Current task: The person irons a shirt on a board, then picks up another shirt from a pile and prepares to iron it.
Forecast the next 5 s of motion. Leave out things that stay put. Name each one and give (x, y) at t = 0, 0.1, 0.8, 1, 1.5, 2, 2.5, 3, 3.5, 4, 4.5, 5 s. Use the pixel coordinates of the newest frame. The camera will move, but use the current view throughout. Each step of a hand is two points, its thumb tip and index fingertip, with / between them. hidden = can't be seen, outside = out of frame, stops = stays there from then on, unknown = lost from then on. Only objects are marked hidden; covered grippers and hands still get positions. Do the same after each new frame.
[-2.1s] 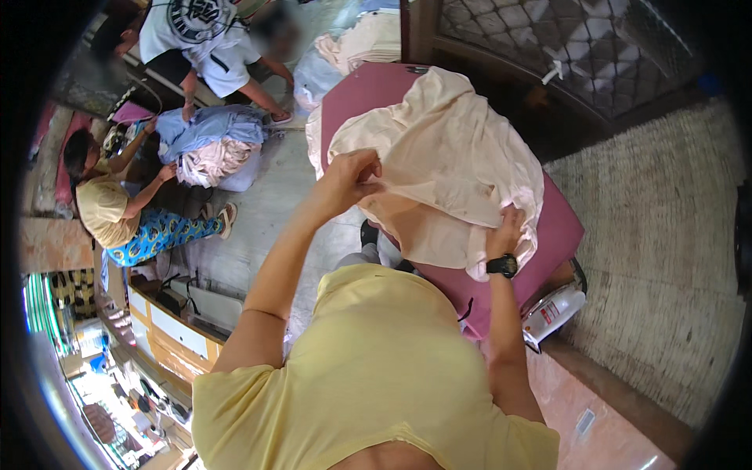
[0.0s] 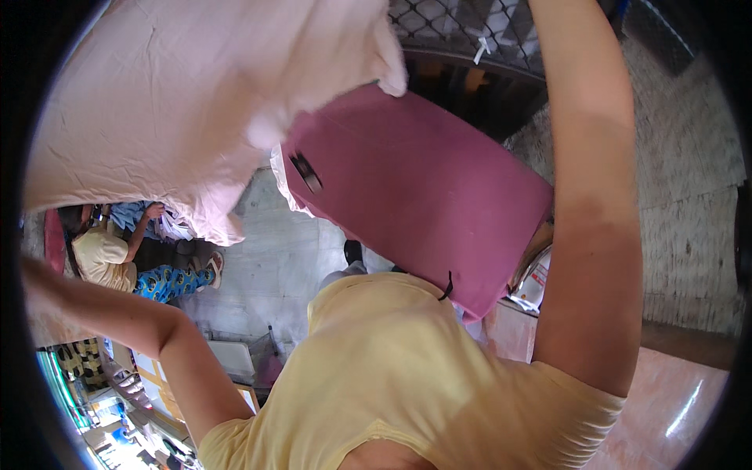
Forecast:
pale pink shirt with hang tag: (200, 100) (195, 107) (416, 190) (414, 186) (416, 180) (399, 167) (382, 172) (384, 167) (387, 170) (392, 167) (375, 150) (392, 169)
small black thread snips: (351, 83) (351, 83) (351, 83) (351, 83) (351, 83) (351, 83) (351, 83) (351, 83) (351, 83) (351, 83) (355, 87) (364, 116)
right hand: outside outside (554, 166)/(557, 163) (497, 243)/(511, 238) (479, 300)/(492, 301) (470, 235)/(484, 228) (373, 120)/(365, 105) (377, 120)/(367, 109) (379, 118)/(370, 112) (375, 116)/(368, 111) (361, 92)/(362, 90) (350, 92)/(353, 87)

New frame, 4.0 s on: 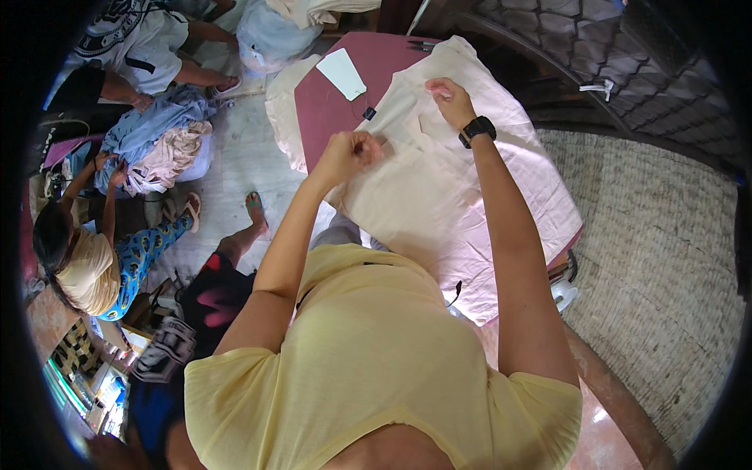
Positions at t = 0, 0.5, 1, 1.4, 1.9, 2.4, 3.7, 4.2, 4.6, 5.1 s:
small black thread snips: (421, 46) (416, 46) (428, 99) (437, 146) (434, 163) (441, 163) (459, 193) (446, 202) (460, 185) (460, 179)
left hand: (368, 154)/(376, 152) (405, 163)/(399, 162) (411, 130)/(406, 126) (423, 129)/(427, 127) (419, 130)/(419, 128) (418, 134)/(424, 132) (301, 196)/(295, 181) (447, 163)/(450, 157) (445, 151)/(449, 154) (452, 153)/(453, 155)
right hand: (436, 94)/(428, 85) (423, 53)/(422, 49) (429, 73)/(436, 68) (428, 152)/(436, 145) (428, 166)/(430, 160) (432, 157)/(440, 156) (456, 197)/(460, 184) (444, 207)/(447, 187) (454, 185)/(463, 179) (456, 176)/(458, 175)

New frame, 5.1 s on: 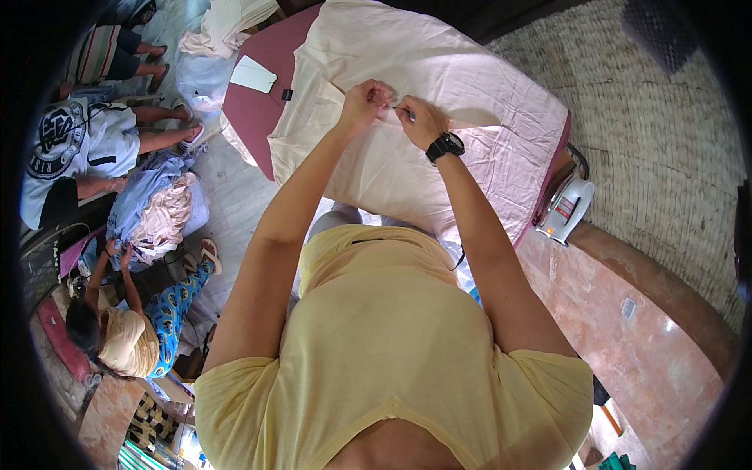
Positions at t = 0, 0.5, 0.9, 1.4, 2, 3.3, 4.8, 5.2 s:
pale pink shirt with hang tag: (425, 117) (410, 119) (410, 119) (403, 120) (416, 132) (416, 125) (412, 120) (405, 117)
small black thread snips: (407, 113) (407, 81) (360, 49) (303, 18) stops
left hand: (386, 92)/(389, 94) (267, 146)/(254, 144) (256, 183)/(239, 178) (290, 55)/(292, 41) (316, 33)/(308, 32) (387, 100)/(397, 88) (380, 122)/(379, 107) (270, 122)/(261, 120)
right hand: (400, 112)/(403, 110) (396, 77)/(397, 72) (283, 31)/(284, 29) (346, 15)/(355, 2) (384, 46)/(401, 29) (489, 250)/(495, 254) (529, 161)/(541, 158) (539, 149)/(550, 151)

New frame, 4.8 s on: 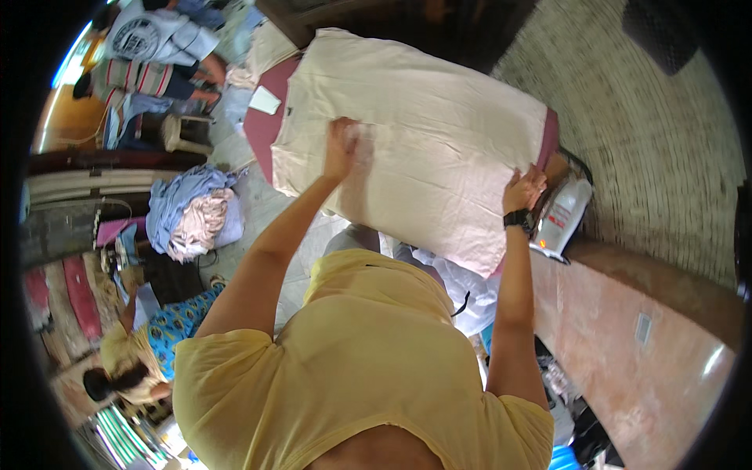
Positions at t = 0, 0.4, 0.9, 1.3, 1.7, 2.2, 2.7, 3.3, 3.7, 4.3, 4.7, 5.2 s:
pale pink shirt with hang tag: (411, 147) (400, 143) (393, 149) (399, 143) (402, 146) (433, 147) (412, 144) (391, 144) (369, 134) (378, 145) (369, 143) (390, 126)
left hand: (358, 138)/(354, 125) (281, 144)/(274, 142) (269, 163)/(267, 162) (263, 143)/(254, 141) (289, 90)/(282, 88) (405, 91)/(419, 75) (291, 134)/(286, 127) (287, 177)/(287, 171) (265, 169)/(265, 170) (295, 106)/(285, 102) (273, 158)/(262, 154) (288, 136)/(280, 130)
right hand: (518, 172)/(532, 167) (536, 163)/(549, 164) (509, 233)/(517, 230) (510, 222)/(521, 219) (521, 173)/(533, 176) (499, 213)/(510, 213) (480, 157)/(491, 153) (354, 49)/(359, 47) (346, 23)/(344, 26) (313, 85)/(311, 82) (309, 82)/(308, 78) (378, 140)/(379, 119)

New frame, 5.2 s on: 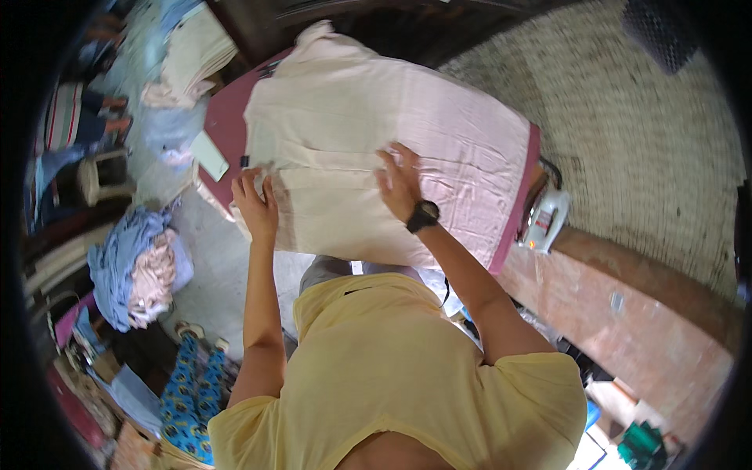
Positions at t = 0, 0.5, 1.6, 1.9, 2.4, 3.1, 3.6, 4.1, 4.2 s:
pale pink shirt with hang tag: (388, 153) (412, 168) (427, 167) (426, 172) (444, 171) (433, 186) (432, 180) (420, 173) (420, 169)
white electric iron: (544, 220) (544, 220) (544, 220) (544, 220) (547, 219) (501, 256) (506, 249) (520, 214) (521, 208)
left hand: (266, 178)/(253, 173) (390, 121)/(397, 111) (492, 213)/(508, 202) (491, 229)/(508, 200) (501, 198)/(509, 188) (504, 164)/(509, 158) (502, 167)/(505, 157) (495, 151)/(503, 143) (500, 132)/(510, 126)
right hand: (381, 172)/(383, 151) (483, 240)/(489, 240) (460, 273)/(469, 274) (462, 283)/(467, 282) (555, 195)/(544, 206) (488, 254)/(488, 260) (496, 243)/(491, 249) (510, 202)/(507, 216) (507, 199)/(510, 211)

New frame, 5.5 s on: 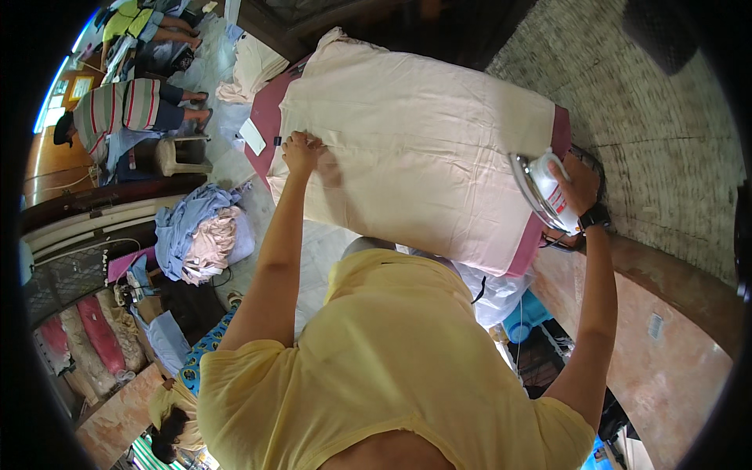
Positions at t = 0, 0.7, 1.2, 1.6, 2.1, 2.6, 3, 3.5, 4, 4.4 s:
white electric iron: (546, 192) (529, 183) (533, 184) (502, 169) (421, 154) (486, 165) (485, 168) (423, 156) (361, 138) (344, 133)
left hand: (320, 145)/(306, 139) (313, 138)/(305, 138) (305, 123)/(298, 127) stops
right hand: (550, 161)/(564, 169) (530, 174)/(541, 172) (535, 186)/(547, 180) (496, 169)/(515, 161) (408, 147)/(431, 154) (495, 158)/(500, 163) (484, 169)/(500, 164) (413, 161)/(438, 143) (346, 148)/(374, 131) (325, 141)/(353, 125)

